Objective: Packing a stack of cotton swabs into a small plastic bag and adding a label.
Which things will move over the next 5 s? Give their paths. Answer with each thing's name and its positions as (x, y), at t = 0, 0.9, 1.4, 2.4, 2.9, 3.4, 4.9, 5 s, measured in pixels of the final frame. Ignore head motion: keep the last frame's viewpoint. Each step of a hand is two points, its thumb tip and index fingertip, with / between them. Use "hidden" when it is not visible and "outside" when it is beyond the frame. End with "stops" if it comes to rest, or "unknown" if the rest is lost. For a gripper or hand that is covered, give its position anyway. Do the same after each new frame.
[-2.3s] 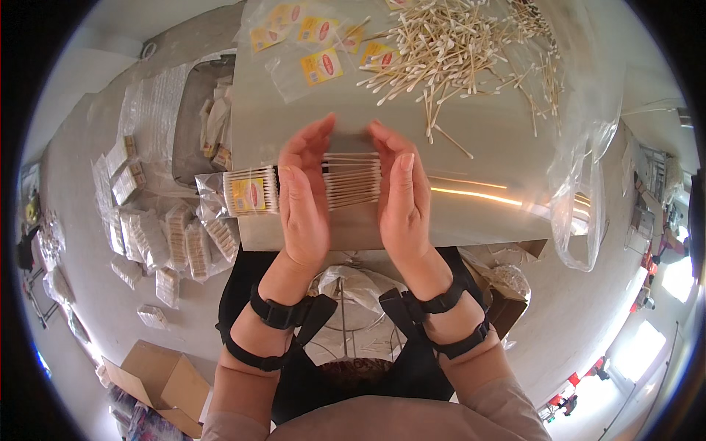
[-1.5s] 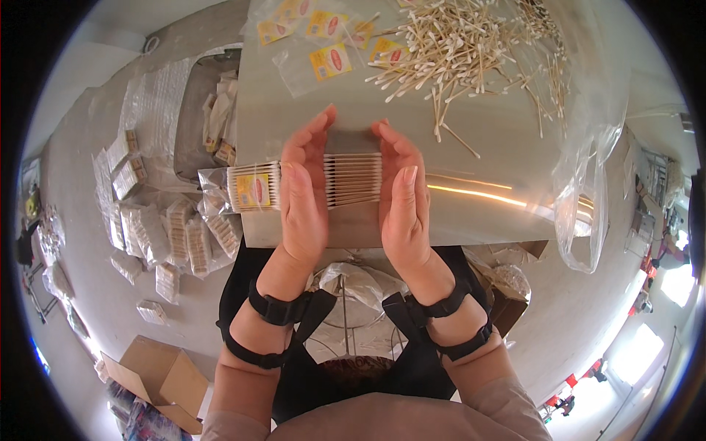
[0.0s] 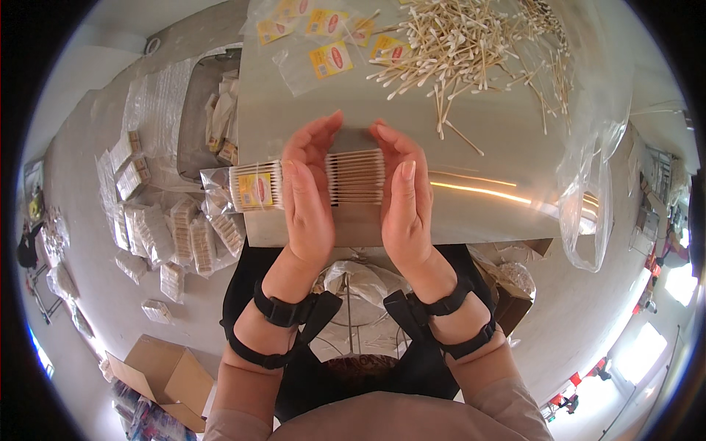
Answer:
single cotton swab: hidden hidden hidden hidden hidden hidden (365, 150) (361, 133)
left hand: (284, 164)/(323, 116) (287, 162)/(324, 119) (323, 180)/(356, 121) (319, 160)/(356, 116) stops
right hand: (404, 164)/(383, 131) (412, 168)/(386, 131) (444, 164)/(416, 126) (395, 202)/(393, 201) (395, 196)/(391, 192) (393, 188)/(389, 182) (384, 173)/(377, 161) (391, 170)/(384, 156)

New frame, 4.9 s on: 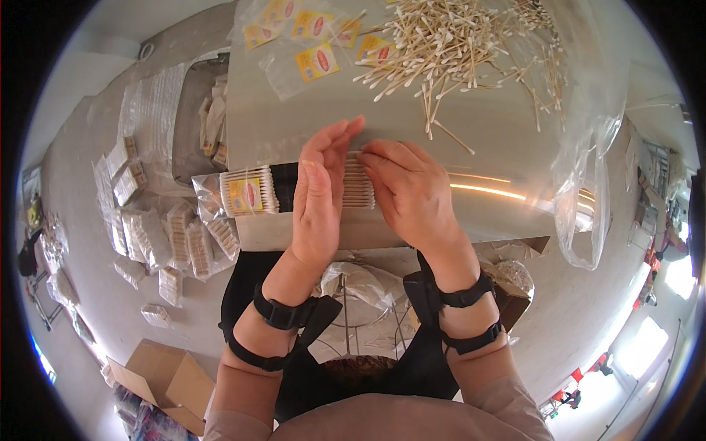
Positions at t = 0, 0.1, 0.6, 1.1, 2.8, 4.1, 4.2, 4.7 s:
row of cotton swabs: (350, 183) (351, 184) (348, 183) hidden (317, 182) (285, 187) (284, 187) (279, 187)
single cotton swab: (354, 152) (349, 135) (393, 109) stops
left hand: (309, 162)/(345, 121) (311, 163)/(345, 121) (311, 159)/(349, 121) (368, 199)/(350, 137) (234, 208)/(241, 135) (167, 200)/(208, 137) (166, 199)/(209, 137) (163, 189)/(209, 137)
right hand: (373, 175)/(367, 163) (381, 172)/(373, 158) (356, 211)/(360, 156) (355, 200)/(356, 152) (335, 203)/(337, 153) (308, 190)/(315, 135) (312, 186)/(318, 133) (317, 174)/(307, 132)

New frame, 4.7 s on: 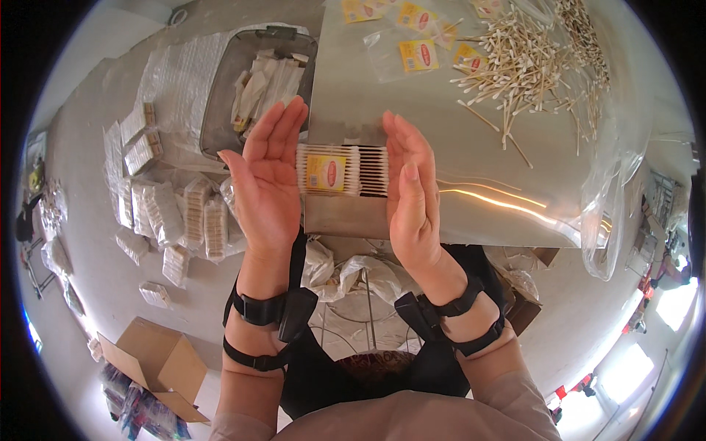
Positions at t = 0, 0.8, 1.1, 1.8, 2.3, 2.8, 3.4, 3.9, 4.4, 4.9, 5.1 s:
row of cotton swabs: (363, 171) (341, 171) (338, 170) (337, 171) (337, 171) (334, 171) stops
left hand: (216, 152)/(279, 104) (199, 170)/(249, 125) (207, 164)/(257, 126) (207, 160)/(253, 130) (222, 160)/(260, 125) (239, 159)/(268, 121) (229, 149)/(283, 106) (230, 152)/(283, 110) (263, 170)/(298, 112) (226, 160)/(273, 114) (229, 157)/(277, 115)
right hand: (412, 164)/(398, 120) (397, 164)/(379, 119) (397, 164)/(380, 119) (392, 165)/(378, 118) (391, 166)/(375, 121) unknown

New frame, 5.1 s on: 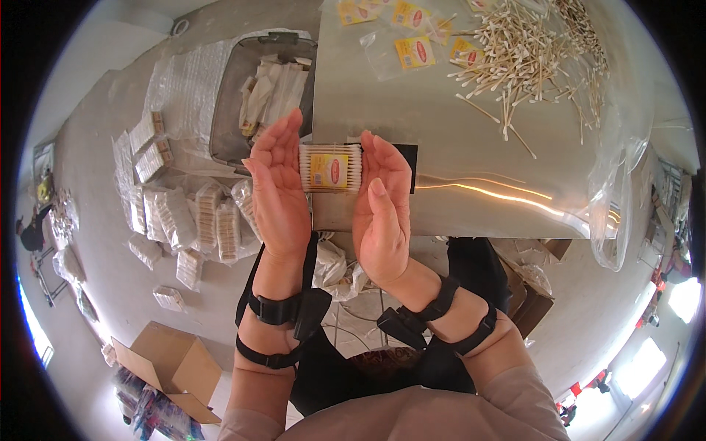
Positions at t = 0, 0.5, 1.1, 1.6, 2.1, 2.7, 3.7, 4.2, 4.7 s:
row of cotton swabs: (334, 168) (335, 167) (338, 164) (319, 167) (324, 168) (323, 165) (323, 166) hidden hidden
small plastic swab bag with yellow label: (329, 169) (335, 169) (337, 164) (312, 168) (320, 168) (322, 166) (322, 166) hidden hidden
left hand: (238, 159)/(282, 118) (335, 190)/(327, 132) (333, 184)/(331, 133) (302, 200)/(312, 133) (298, 165)/(308, 118) (300, 164)/(312, 119) (304, 164)/(323, 116) stops
right hand: (380, 181)/(376, 136) (348, 207)/(362, 148) (378, 190)/(393, 133) (391, 205)/(397, 156) (332, 218)/(355, 153) (319, 220)/(344, 150) (309, 223)/(335, 149) (302, 230)/(325, 150) (312, 235)/(332, 165)

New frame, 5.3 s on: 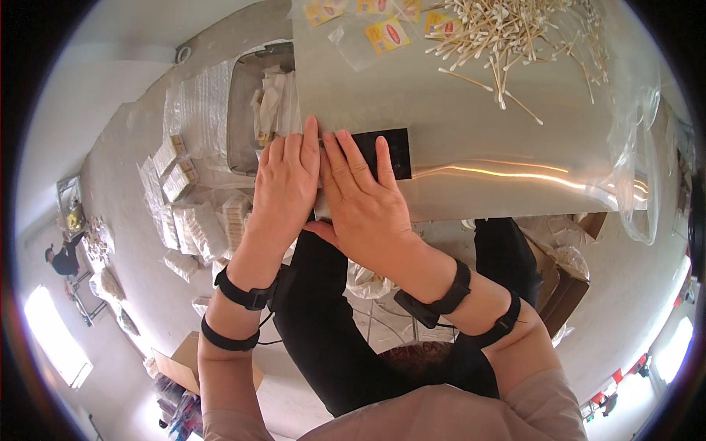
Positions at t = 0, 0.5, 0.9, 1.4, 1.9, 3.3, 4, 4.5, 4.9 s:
row of cotton swabs: hidden hidden (269, 241) (441, 229) (449, 214) (436, 156) hidden hidden hidden
small plastic swab bag with yellow label: hidden hidden (269, 241) (441, 223) (448, 210) (434, 151) (443, 145) (442, 145) (435, 140)
left hand: (307, 163)/(310, 116) (281, 174)/(279, 133) (274, 249)/(265, 202) (461, 239)/(482, 206) (468, 220)/(491, 196) (443, 155)/(447, 131) (432, 152)/(428, 141) (433, 144)/(406, 147) (434, 144)/(403, 145)
right hand: (312, 228)/(322, 159) (288, 233)/(288, 169) (292, 272)/(264, 232) (456, 213)/(437, 194) (455, 190)/(442, 183) (458, 140)/(466, 136) (459, 144)/(470, 140) (449, 140)/(468, 143) (442, 140)/(461, 135)

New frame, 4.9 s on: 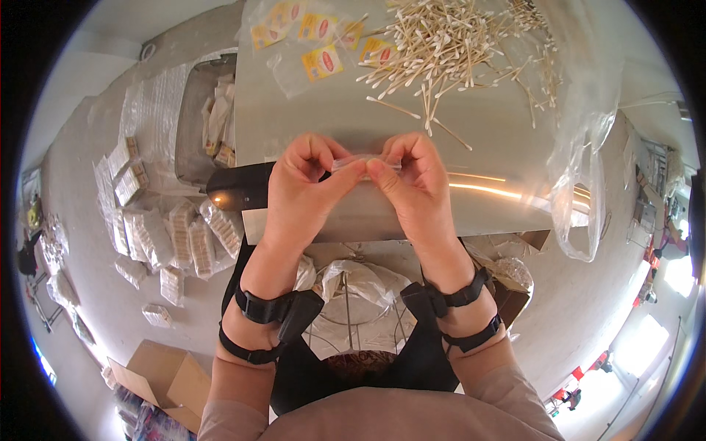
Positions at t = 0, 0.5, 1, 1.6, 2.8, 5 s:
row of cotton swabs: hidden (364, 175) (363, 175) (361, 176) (375, 177) (378, 166)
small plastic swab bag with yellow label: (360, 165) (364, 170) (364, 172) (363, 173) (376, 174) (378, 161)
left hand: (359, 169)/(328, 170) (351, 163)/(327, 172) (365, 172)/(348, 163) (379, 185)/(371, 166) (358, 140)/(356, 143) (381, 157)/(378, 149)
right hand: (367, 166)/(386, 161) (378, 163)/(389, 165) (371, 165)/(379, 162) (386, 165)/(394, 163) (404, 152)/(406, 154) (395, 156)/(400, 152)

